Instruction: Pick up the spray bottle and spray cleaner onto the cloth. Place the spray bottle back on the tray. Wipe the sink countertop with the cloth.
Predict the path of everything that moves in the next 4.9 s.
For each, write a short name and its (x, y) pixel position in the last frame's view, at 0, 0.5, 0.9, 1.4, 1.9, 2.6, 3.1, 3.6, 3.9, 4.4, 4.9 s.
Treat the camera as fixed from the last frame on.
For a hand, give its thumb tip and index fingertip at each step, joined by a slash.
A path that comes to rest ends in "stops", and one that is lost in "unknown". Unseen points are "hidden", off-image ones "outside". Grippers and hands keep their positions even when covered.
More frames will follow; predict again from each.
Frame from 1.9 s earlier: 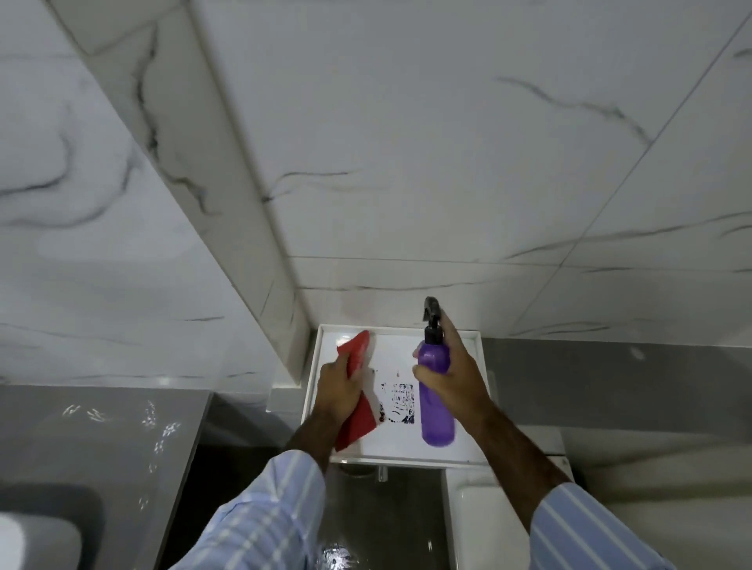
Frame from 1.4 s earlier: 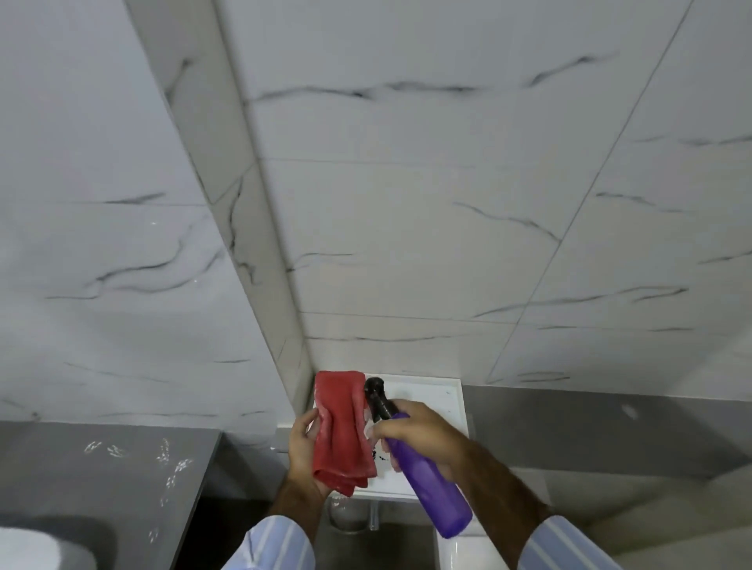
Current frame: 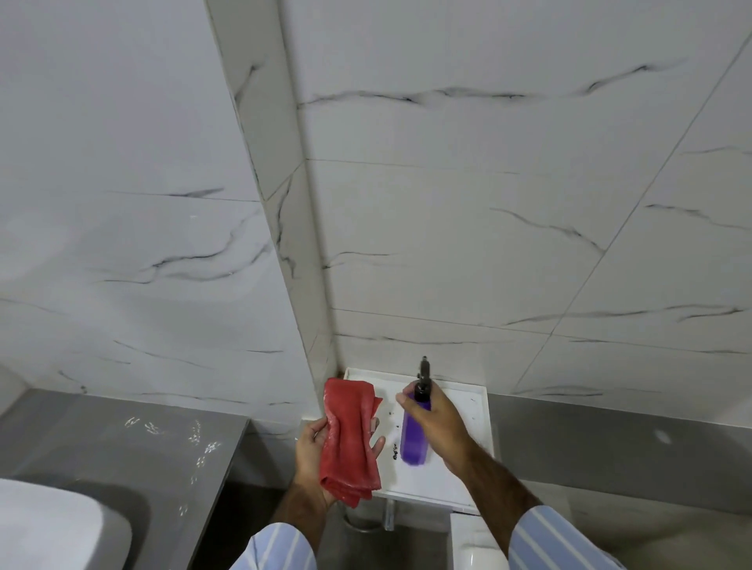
red cloth: (349, 441) (333, 456) (323, 468) (201, 518) (83, 432) (115, 427) (118, 433) (177, 431) (170, 433) (167, 473) (164, 534)
purple spray bottle: (416, 420) (431, 407) (433, 407) (433, 407) hidden hidden hidden hidden hidden hidden hidden
left hand: (328, 420)/(362, 418) (319, 432)/(349, 431) (310, 440)/(341, 439) (197, 506)/(242, 501) (47, 445)/(52, 440) (65, 447)/(75, 441) outside outside outside (1, 466)/outside outside
right hand: (397, 397)/(402, 394) (417, 399)/(422, 397) (430, 475)/(441, 483) (229, 464)/(233, 466) (126, 411)/(132, 405) (163, 439)/(162, 427) (106, 451)/(93, 433) (167, 450)/(166, 422) (158, 451)/(154, 422) (152, 491)/(152, 456) (142, 563)/(149, 517)

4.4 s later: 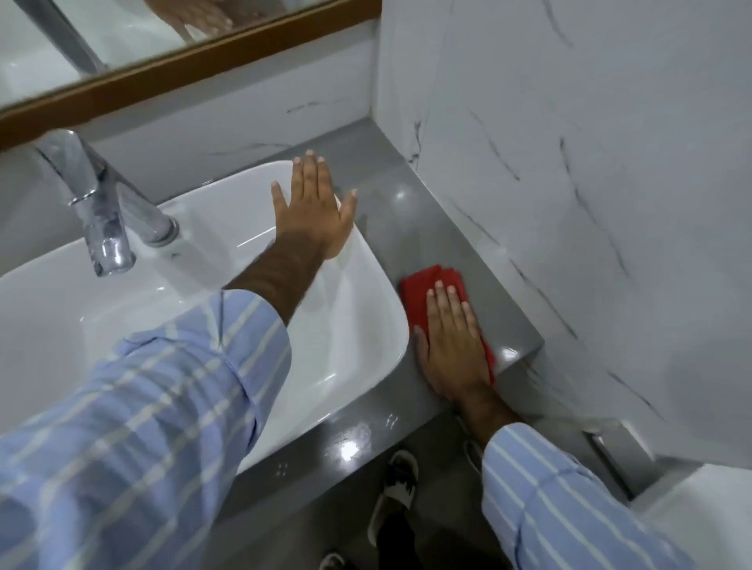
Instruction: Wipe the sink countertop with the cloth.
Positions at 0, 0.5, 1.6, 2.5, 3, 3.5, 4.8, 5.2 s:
red cloth: (444, 326) (416, 385) (309, 460) (190, 535) (97, 557) (67, 552) outside outside
left hand: (348, 194)/(316, 163) (169, 445)/(145, 399) (70, 491)/(43, 434) outside outside outside unknown
right hand: (420, 327)/(439, 292) (385, 390)/(408, 351) (295, 495)/(291, 440) outside/(153, 512) outside/(61, 529) outside/(43, 509) outside/(51, 550) outside

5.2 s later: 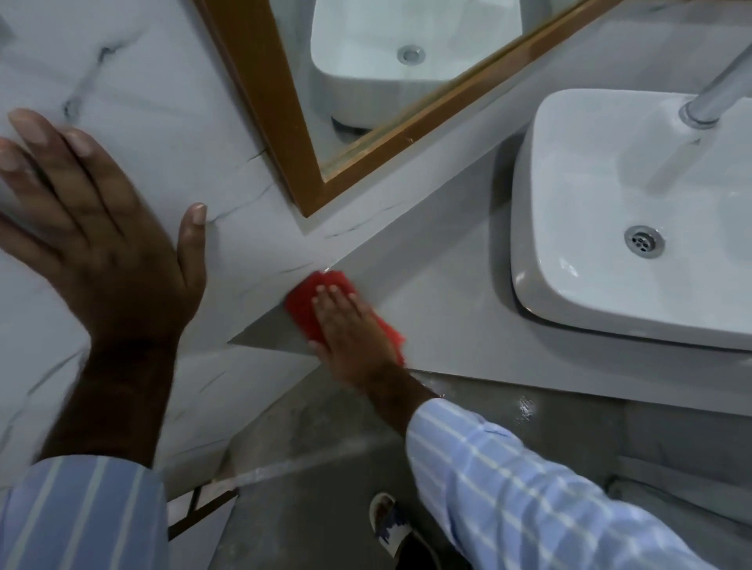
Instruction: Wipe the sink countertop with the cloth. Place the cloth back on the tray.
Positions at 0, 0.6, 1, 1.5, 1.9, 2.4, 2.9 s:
red cloth: (342, 323) (425, 332) (434, 334) (546, 330) outside outside outside
left hand: (184, 219)/(101, 187) (321, 295)/(286, 251) (407, 318)/(388, 308) (510, 295)/(511, 284) outside outside outside
right hand: (314, 339)/(322, 296) (434, 334)/(461, 294) (454, 353)/(472, 344) (596, 351)/(595, 344) outside outside outside

